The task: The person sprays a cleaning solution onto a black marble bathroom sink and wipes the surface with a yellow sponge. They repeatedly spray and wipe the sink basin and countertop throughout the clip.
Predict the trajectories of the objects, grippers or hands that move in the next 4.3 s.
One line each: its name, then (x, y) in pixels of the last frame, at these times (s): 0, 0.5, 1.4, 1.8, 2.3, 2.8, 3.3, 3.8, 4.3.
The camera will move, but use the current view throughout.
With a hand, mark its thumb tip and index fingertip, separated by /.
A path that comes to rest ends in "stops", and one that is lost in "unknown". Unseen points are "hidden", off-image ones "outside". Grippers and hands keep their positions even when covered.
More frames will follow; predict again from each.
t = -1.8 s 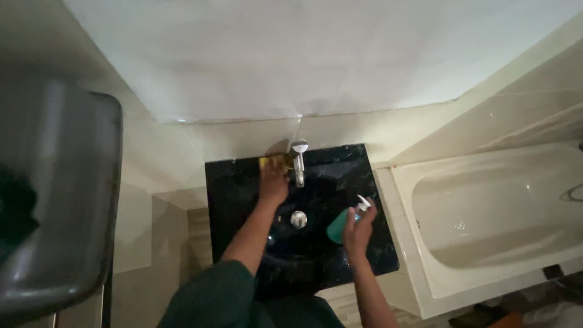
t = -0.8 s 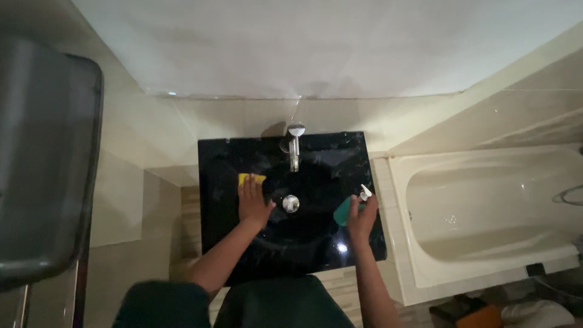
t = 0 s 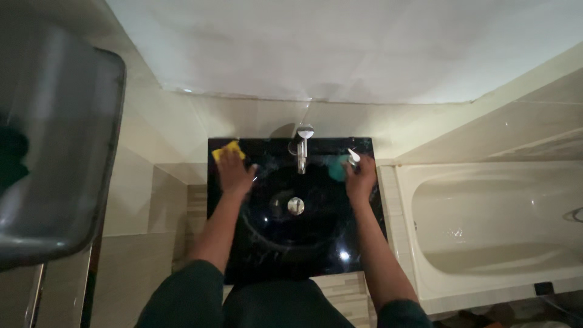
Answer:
yellow sponge: (228, 152) (208, 164) (220, 154) (220, 155) (216, 158) (217, 157) (217, 158) (237, 161) (265, 160)
teal pump bottle: (342, 167) (307, 146) (307, 149) (312, 152) stops
left hand: (256, 166)/(233, 149) (235, 177)/(213, 158) (246, 168)/(226, 151) (246, 169)/(227, 151) (240, 174)/(221, 153) (241, 175)/(222, 153) (241, 177)/(222, 155) (258, 182)/(242, 158) (279, 184)/(269, 159)
right hand: (345, 162)/(354, 155) (310, 144)/(315, 132) (312, 148)/(314, 137) (319, 148)/(322, 137) (307, 146)/(310, 139) (295, 173)/(291, 171) (304, 165)/(305, 147) (300, 197)/(302, 202) (300, 189)/(302, 197)

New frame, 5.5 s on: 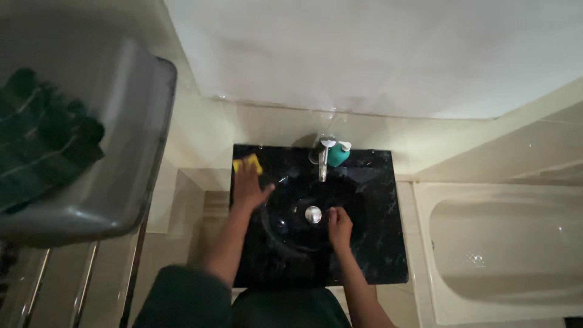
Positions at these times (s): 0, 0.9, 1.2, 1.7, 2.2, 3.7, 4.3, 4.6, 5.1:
yellow sponge: (247, 165) (258, 197) (263, 237) (266, 244) (279, 245) (295, 259) (300, 276) (260, 249) (263, 251)
left hand: (273, 187)/(251, 162) (283, 218)/(261, 191) (288, 267)/(267, 232) (291, 271)/(271, 239) (304, 273)/(285, 239) (318, 286)/(296, 252) (326, 303)/(303, 269) (292, 267)/(265, 241) (296, 269)/(270, 243)
right hand: (333, 210)/(331, 214) (336, 225)/(335, 223) (334, 235)/(339, 238) (331, 254)/(339, 236) (335, 257)/(341, 242) (338, 259)/(340, 245) (330, 260)/(337, 243) (322, 265)/(330, 245) (314, 262)/(321, 244)

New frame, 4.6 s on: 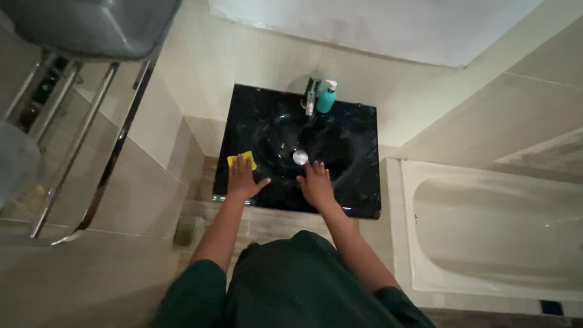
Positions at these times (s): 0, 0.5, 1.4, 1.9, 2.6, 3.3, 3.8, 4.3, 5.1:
yellow sponge: (241, 161) (244, 161) (241, 161) (231, 165) (268, 178) (232, 148) (230, 158) (236, 159) (251, 167)
left hand: (271, 181)/(247, 156) (273, 181)/(251, 155) (269, 182)/(249, 157) (266, 180)/(239, 158) (290, 203)/(275, 172) (259, 170)/(238, 144) (256, 183)/(240, 154) (261, 186)/(244, 156) (277, 190)/(256, 166)
right hand: (299, 178)/(309, 162) (292, 175)/(300, 159) (287, 157)/(296, 147) (298, 154)/(306, 142) (296, 154)/(303, 143) (286, 150)/(299, 137) (278, 158)/(290, 143) (277, 162)/(291, 147) (306, 172)/(317, 156)

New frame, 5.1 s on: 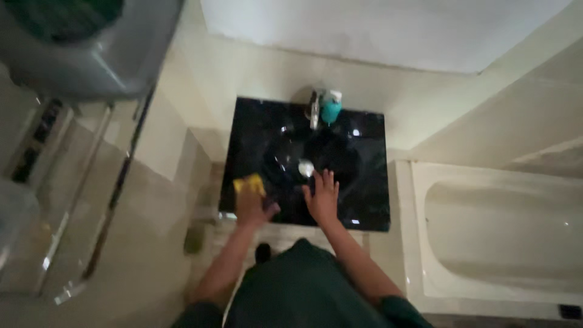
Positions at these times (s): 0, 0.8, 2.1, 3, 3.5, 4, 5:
yellow sponge: (249, 186) (234, 196) (220, 208) (276, 196) (294, 192) (301, 191) (283, 193)
left hand: (277, 208)/(255, 185) (269, 194)/(235, 188) (235, 192)/(217, 207) (309, 207)/(281, 190) (320, 212)/(299, 187) (320, 207)/(303, 186) (223, 201)/(212, 183)
right hand: (305, 189)/(315, 172) (316, 197)/(324, 179) (321, 201)/(327, 181) (324, 199)/(332, 180) (328, 200)/(336, 182) (330, 194)/(341, 178) (261, 208)/(275, 192)

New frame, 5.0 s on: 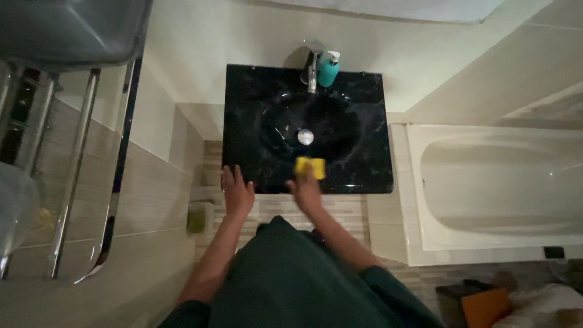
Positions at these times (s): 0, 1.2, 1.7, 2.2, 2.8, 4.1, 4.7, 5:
yellow sponge: (310, 168) (323, 177) (335, 187) (337, 189) (358, 181) (360, 167) (350, 154) (290, 167)
left hand: (251, 181)/(236, 164) (254, 183)/(238, 164) (255, 182)/(240, 161) (255, 180)/(240, 159) (254, 181)/(236, 161) (263, 178)/(239, 152) stops
right hand: (289, 185)/(301, 168) (319, 193)/(320, 177) (324, 184)/(325, 181) (344, 174)/(336, 171) (340, 173)/(358, 174) (342, 175)/(355, 163) (322, 162)/(342, 148) (277, 190)/(285, 167)

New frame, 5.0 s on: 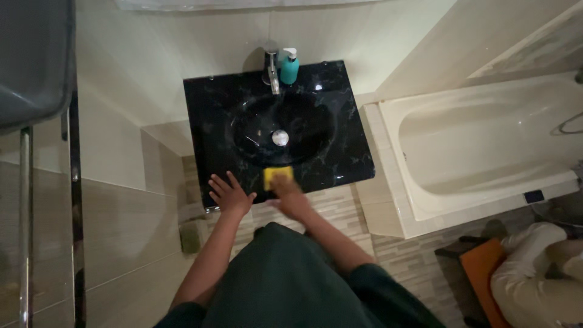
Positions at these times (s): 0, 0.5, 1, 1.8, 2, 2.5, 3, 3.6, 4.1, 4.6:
yellow sponge: (278, 177) (286, 178) (304, 178) (368, 165) (346, 171) (328, 174) (307, 171) (312, 167) (336, 156) (345, 141)
right hand: (269, 203)/(273, 178) (281, 202)/(283, 184) (293, 203)/(298, 181) (344, 156)/(365, 155) (317, 169)/(344, 162) (302, 180)/(325, 169) (281, 190)/(303, 170) (292, 194)/(307, 169) (323, 187)/(330, 160) (334, 170)/(338, 144)

